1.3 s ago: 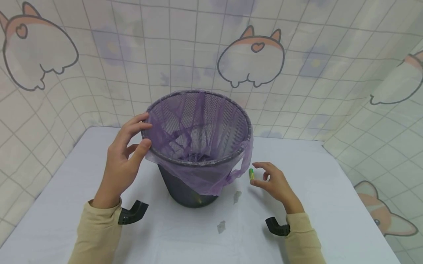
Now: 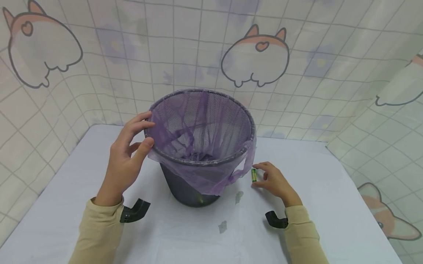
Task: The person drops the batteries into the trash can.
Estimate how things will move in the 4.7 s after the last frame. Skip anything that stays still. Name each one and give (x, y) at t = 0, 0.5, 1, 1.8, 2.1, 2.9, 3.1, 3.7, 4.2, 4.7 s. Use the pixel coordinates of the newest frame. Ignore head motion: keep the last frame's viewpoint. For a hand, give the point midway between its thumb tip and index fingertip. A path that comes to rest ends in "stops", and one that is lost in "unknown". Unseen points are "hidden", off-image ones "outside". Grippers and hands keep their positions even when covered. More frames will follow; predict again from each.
small green battery: (254, 175) (254, 175) (254, 175) (256, 172) (256, 171) (257, 169) (257, 169) (258, 167) stops
right hand: (251, 174) (250, 174) (251, 174) (252, 171) (252, 170) (253, 168) (253, 168) (253, 167) stops

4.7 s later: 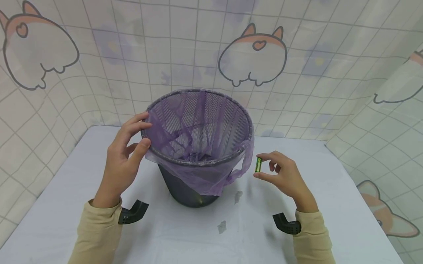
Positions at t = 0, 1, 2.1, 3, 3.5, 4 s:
small green battery: (258, 165) (260, 164) (265, 160) (269, 155) (270, 150) (268, 146)
right hand: (254, 166) (257, 165) (261, 161) (265, 157) (265, 151) (263, 148)

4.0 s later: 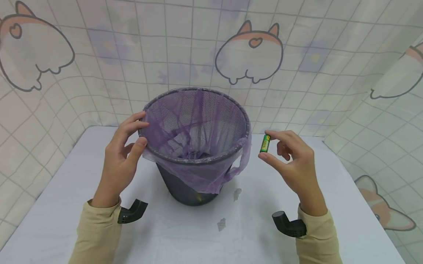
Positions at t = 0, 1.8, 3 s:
small green battery: (265, 144) (244, 124) hidden
right hand: (261, 145) (240, 126) (247, 130)

